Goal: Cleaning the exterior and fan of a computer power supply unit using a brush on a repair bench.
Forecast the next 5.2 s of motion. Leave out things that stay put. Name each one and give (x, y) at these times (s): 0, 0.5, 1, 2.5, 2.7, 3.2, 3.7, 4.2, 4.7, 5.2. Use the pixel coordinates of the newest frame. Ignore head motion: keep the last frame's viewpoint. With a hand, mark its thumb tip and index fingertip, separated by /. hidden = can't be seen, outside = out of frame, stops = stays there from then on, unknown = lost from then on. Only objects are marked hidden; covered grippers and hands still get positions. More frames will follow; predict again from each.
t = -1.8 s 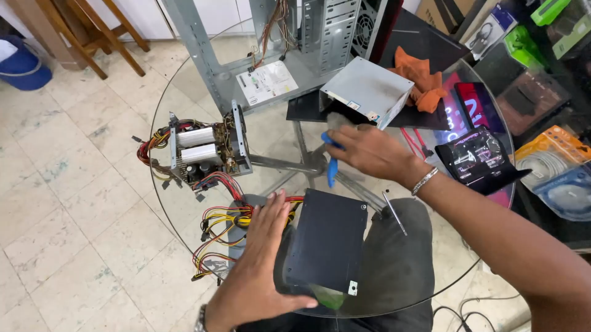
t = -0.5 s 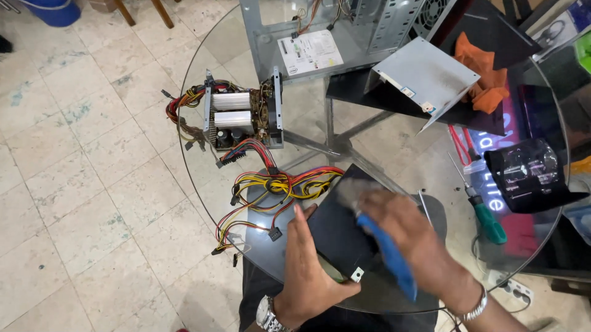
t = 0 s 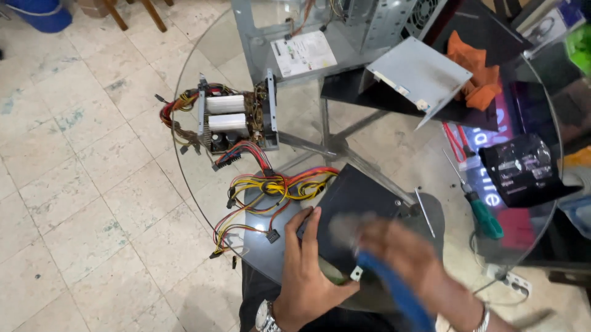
black power supply unit: (356, 217) (358, 208) (346, 211) (343, 210) (339, 203) (339, 201) (357, 204) (358, 199) (369, 184) (364, 178)
blue-handled paintbrush: (379, 267) (350, 264) (503, 215) (408, 257) (433, 243) (431, 291) (436, 260) (417, 251) (451, 278) (394, 288)
multicolored cable bundle with black connector: (270, 187) (270, 187) (278, 192) (269, 185) (267, 186) (263, 187) (271, 189) (260, 188) (251, 198) (250, 202)
left hand: (354, 278)/(317, 210) (364, 276)/(290, 211) (353, 254)/(314, 200) (334, 242)/(308, 196) (326, 238)/(300, 197) (346, 240)/(304, 196) (358, 266)/(337, 214) (342, 239)/(370, 231) (377, 217)/(391, 210) (380, 207)/(391, 193)
right hand: (381, 267)/(360, 244) (357, 263)/(333, 244) (451, 196)/(466, 184) (396, 246)/(382, 244) (421, 221)/(410, 208) (395, 290)/(383, 277) (408, 268)/(395, 257) (397, 258)/(389, 255) (422, 257)/(433, 241) (383, 274)/(378, 258)

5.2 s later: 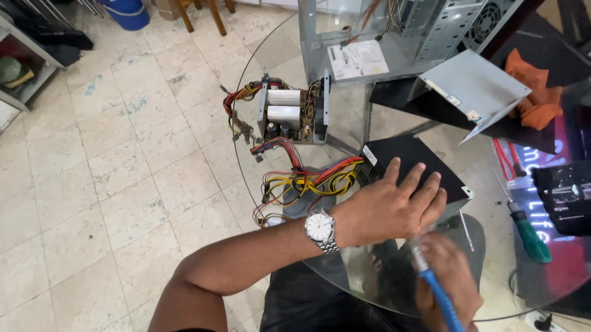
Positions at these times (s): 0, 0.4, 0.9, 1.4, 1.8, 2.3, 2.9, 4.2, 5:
black power supply unit: (414, 173) (418, 169) (419, 169) (419, 166) (419, 167) (416, 168) (420, 169) (410, 160) (356, 177)
blue-handled paintbrush: (432, 281) (492, 264) (515, 258) (512, 261) (447, 286) (443, 276) (477, 254) (451, 261) (427, 255)
multicolored cable bundle with black connector: (303, 181) (305, 179) (305, 179) (305, 179) (306, 181) (304, 181) (301, 193) (315, 202) (342, 242)
left hand: (427, 202)/(439, 190) (424, 199)/(445, 187) (429, 199)/(449, 183) (435, 196)/(450, 181) (428, 194)/(441, 175) (407, 193)/(434, 168) (419, 209)/(421, 145) (415, 181)/(395, 118) (347, 213)/(297, 175)
right hand: (422, 266)/(418, 251) (471, 239)/(483, 228) (489, 230)/(501, 221) (485, 229)/(495, 217) (427, 261)/(423, 245) (433, 258)/(423, 240) (446, 225)/(450, 210) (441, 246)/(415, 225) (419, 248)/(404, 220)

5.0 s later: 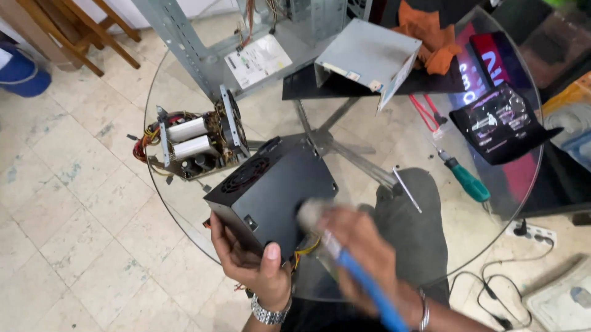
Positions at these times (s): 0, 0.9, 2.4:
black power supply unit: (272, 196) (290, 194) (281, 198)
blue-handled paintbrush: (349, 263) (339, 262) (394, 216)
multicolored cable bundle with black connector: (297, 254) (231, 228) (305, 247)
left hand: (271, 242)/(215, 215) (293, 245)/(238, 214) (277, 237)/(227, 208)
right hand: (338, 260)/(321, 232) (324, 252)/(304, 230) (361, 203)/(356, 195)

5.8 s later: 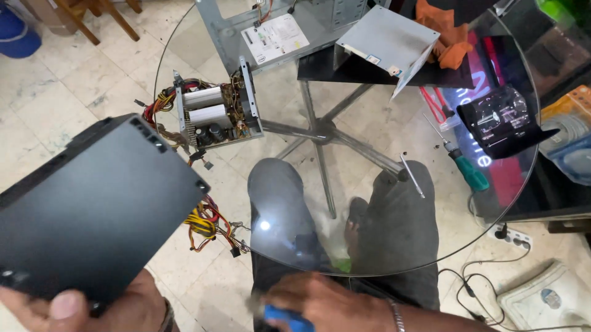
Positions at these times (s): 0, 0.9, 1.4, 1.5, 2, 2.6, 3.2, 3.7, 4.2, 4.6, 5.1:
black power supply unit: (97, 212) outside (206, 8) (235, 40) (145, 57) (301, 93) (318, 102) (313, 112) (321, 98) stops
blue-handled paintbrush: (282, 315) (348, 215) stops
multicolored cable bundle with black connector: (208, 221) (295, 164) (295, 170) (282, 201) (394, 133) (379, 120) (382, 132) (386, 118) (390, 108) (392, 107) (399, 111)
left hand: (85, 289)/(4, 250) (49, 63)/(69, 4) (123, 93)/(31, 32) (163, 120)/(44, 33) (100, 141)/outside (293, 113)/(246, 93) (314, 115)/(269, 100) (295, 117)/(269, 118) (322, 134)/(290, 104) (383, 149)/(391, 136) (376, 131)/(379, 125)
right hand: (282, 301)/(267, 272) (276, 262)/(259, 203) (283, 175)/(267, 181) (263, 210)/(249, 228) (408, 105)/(356, 120) (373, 64)/(352, 78) (383, 113)/(362, 110) (361, 102)/(370, 129) (374, 108)/(355, 126) (380, 114)/(358, 112) (433, 127)/(403, 114)

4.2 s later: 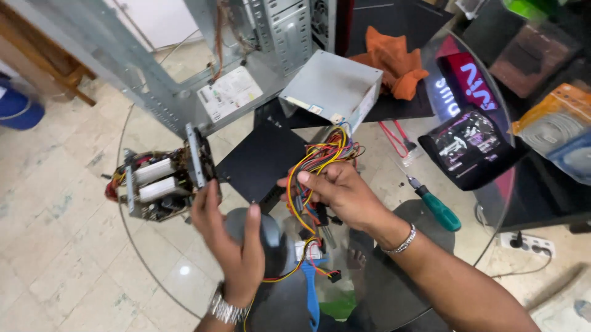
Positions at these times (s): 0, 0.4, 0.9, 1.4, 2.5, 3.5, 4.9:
green-handled screwdriver: (431, 201) (431, 201) (431, 201) (428, 200) (411, 202) (366, 197) (467, 155)
multicolored cable bundle with black connector: (319, 171) (321, 168) (318, 181) (308, 190) (303, 187) (308, 184) (296, 186)
left hand: (252, 208)/(214, 182) (314, 218)/(323, 201) (299, 204)/(301, 198) (283, 197)/(302, 185) (288, 209)/(294, 199) (293, 207)/(304, 200) (279, 211)/(282, 191)
right hand: (299, 175)/(286, 193) (310, 178)/(292, 175) (353, 197)/(323, 183) (425, 210)/(433, 195) (462, 183)/(447, 171) (423, 195)/(385, 200) (481, 178)/(493, 163)

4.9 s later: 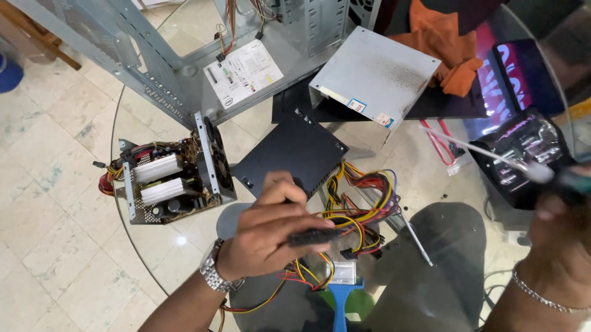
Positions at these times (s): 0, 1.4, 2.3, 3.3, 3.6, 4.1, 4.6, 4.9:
blue-handled paintbrush: (341, 293) (341, 293) (341, 293) (332, 308) (472, 261) (484, 226) (453, 216) (478, 211)
green-handled screwdriver: (545, 175) (412, 259) (412, 259) (412, 259) (412, 259) hidden hidden hidden
multicolored cable bundle with black connector: (351, 217) (305, 251) (334, 253) (295, 229) (310, 241) (334, 234) (342, 224) (343, 222)
left hand: (328, 249)/(331, 222) (293, 246)/(299, 237) (322, 263)/(325, 228) (247, 202)/(248, 174) (314, 218)/(332, 192) (340, 216)/(349, 196) (318, 201)/(341, 194) (322, 207)/(328, 187)
right hand: (547, 198)/(567, 183) (335, 310)/(321, 302) (333, 259)/(345, 231) (339, 297)/(347, 303) outside/(398, 320) (398, 249)/(397, 225) (374, 225)/(371, 208) (394, 220)/(392, 205)

